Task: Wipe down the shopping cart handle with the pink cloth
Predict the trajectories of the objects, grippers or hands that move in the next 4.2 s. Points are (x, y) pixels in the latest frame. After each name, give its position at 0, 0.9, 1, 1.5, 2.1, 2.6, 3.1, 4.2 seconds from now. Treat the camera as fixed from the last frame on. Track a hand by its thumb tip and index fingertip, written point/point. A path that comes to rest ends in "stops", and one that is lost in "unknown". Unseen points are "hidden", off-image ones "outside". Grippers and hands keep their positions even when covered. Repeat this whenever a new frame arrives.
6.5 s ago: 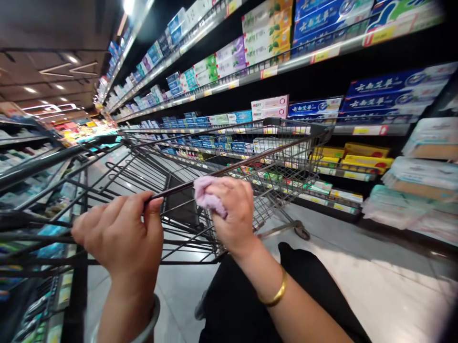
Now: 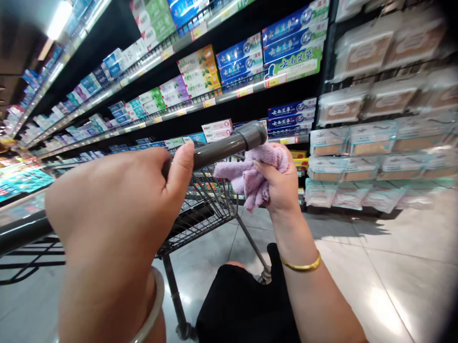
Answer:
pink cloth: (250, 175) (240, 173) (236, 174) (241, 177) (249, 163) (272, 153) (283, 148) (219, 170)
black wire shopping cart: (182, 205) (184, 205) (182, 204) (179, 203) (178, 204) (188, 203) (190, 201) (137, 239)
left hand: (187, 157)/(173, 172) (225, 138)/(205, 158) (225, 139)/(201, 161) (210, 140)/(198, 168) (209, 135)/(196, 168) (210, 133)/(199, 164) (210, 137)/(198, 164) (68, 191)/(91, 218)
right hand: (254, 162)/(260, 151) (245, 175)/(241, 164) (242, 176)/(238, 165) (236, 175)/(235, 165) (247, 166)/(248, 154) (267, 160)/(276, 146) (276, 153)/(286, 135) (212, 149)/(195, 141)

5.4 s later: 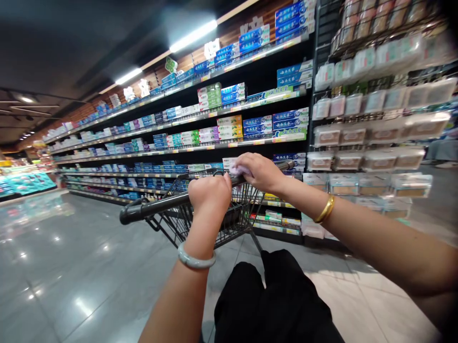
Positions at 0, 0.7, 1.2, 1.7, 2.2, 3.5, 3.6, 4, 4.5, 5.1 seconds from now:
pink cloth: (238, 171) (246, 173) (245, 170) (219, 184) (237, 170) (270, 174) (276, 169) (275, 170) (258, 178) (237, 183)
left hand: (227, 173)/(218, 186) (226, 174)/(217, 186) (200, 182)/(191, 200) (202, 184)/(196, 198) (205, 180)/(199, 196) (205, 181)/(199, 199) (206, 180)/(199, 200) (207, 181)/(201, 200) (212, 179)/(204, 197) (212, 179)/(204, 195)
right hand: (242, 172)/(234, 168) (236, 176)/(236, 175) (233, 172)/(237, 174) (210, 182)/(210, 180) (224, 173)/(229, 175) (262, 164)/(262, 166) (266, 160)/(267, 164) (268, 161)/(269, 163) (252, 170)/(251, 170) (233, 176)/(232, 176)

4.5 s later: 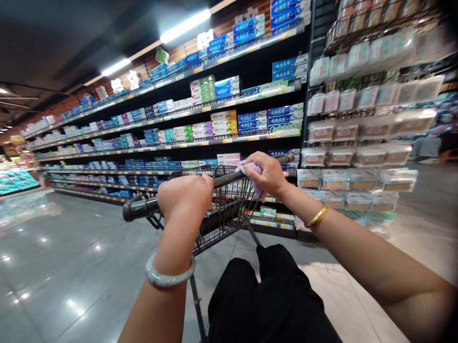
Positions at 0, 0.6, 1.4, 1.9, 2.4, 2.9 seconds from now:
pink cloth: (252, 173) (230, 179) (221, 185) (205, 197) (212, 188) (199, 221)
black wire shopping cart: (216, 206) (215, 207) (206, 215) (211, 221) (214, 220) (213, 208)
left hand: (204, 174)/(196, 193) (204, 175)/(196, 192) (168, 185)/(160, 204) (185, 184)/(179, 198) (185, 183)/(180, 197) (184, 184)/(182, 204)
right hand: (246, 165)/(245, 165) (226, 171)/(225, 171) (211, 180)/(213, 179) (189, 182)/(194, 184) (201, 206)/(204, 187) (195, 225)/(189, 220)

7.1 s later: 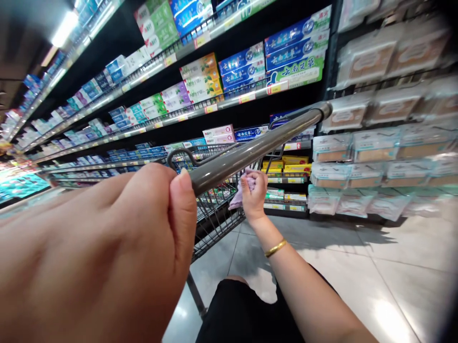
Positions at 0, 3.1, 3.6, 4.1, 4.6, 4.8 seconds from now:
pink cloth: (242, 191) hidden (199, 218) (110, 267) outside hidden
black wire shopping cart: hidden (217, 201) (145, 250) (110, 261) outside hidden

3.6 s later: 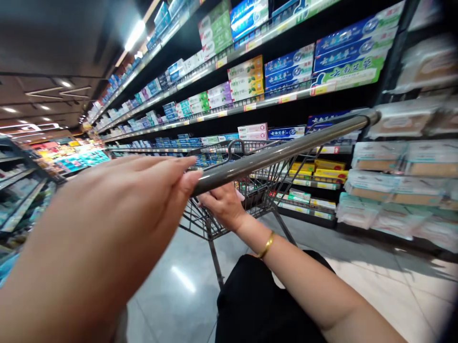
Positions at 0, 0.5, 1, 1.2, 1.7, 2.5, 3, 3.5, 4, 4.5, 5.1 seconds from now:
pink cloth: (239, 195) (181, 214) (177, 183) (177, 189) (209, 178) (224, 160) (246, 158) (245, 139) (257, 134) (272, 139) (296, 152)
black wire shopping cart: (236, 191) (203, 200) (181, 228) (164, 240) (170, 240) (169, 210) (157, 202) (155, 206) (155, 208) (152, 213) (154, 218)
left hand: (194, 184)/(190, 169) (114, 196)/(112, 227) (109, 195)/(97, 233) (103, 204)/(87, 247) (128, 191)/(139, 215) (176, 150)/(187, 146) (197, 153)/(205, 160) (213, 150)/(221, 153) (234, 176)/(230, 167) (244, 168)/(242, 164) (258, 161)/(251, 168)
right hand: (200, 207)/(199, 202) (177, 229)/(176, 222) (153, 187)/(162, 173) (153, 189)/(165, 180) (181, 159)/(193, 160) (191, 139)/(201, 149) (205, 144)/(212, 148) (237, 140)/(245, 137) (243, 160)/(248, 159) (257, 152)/(260, 148) (283, 139)/(283, 139)

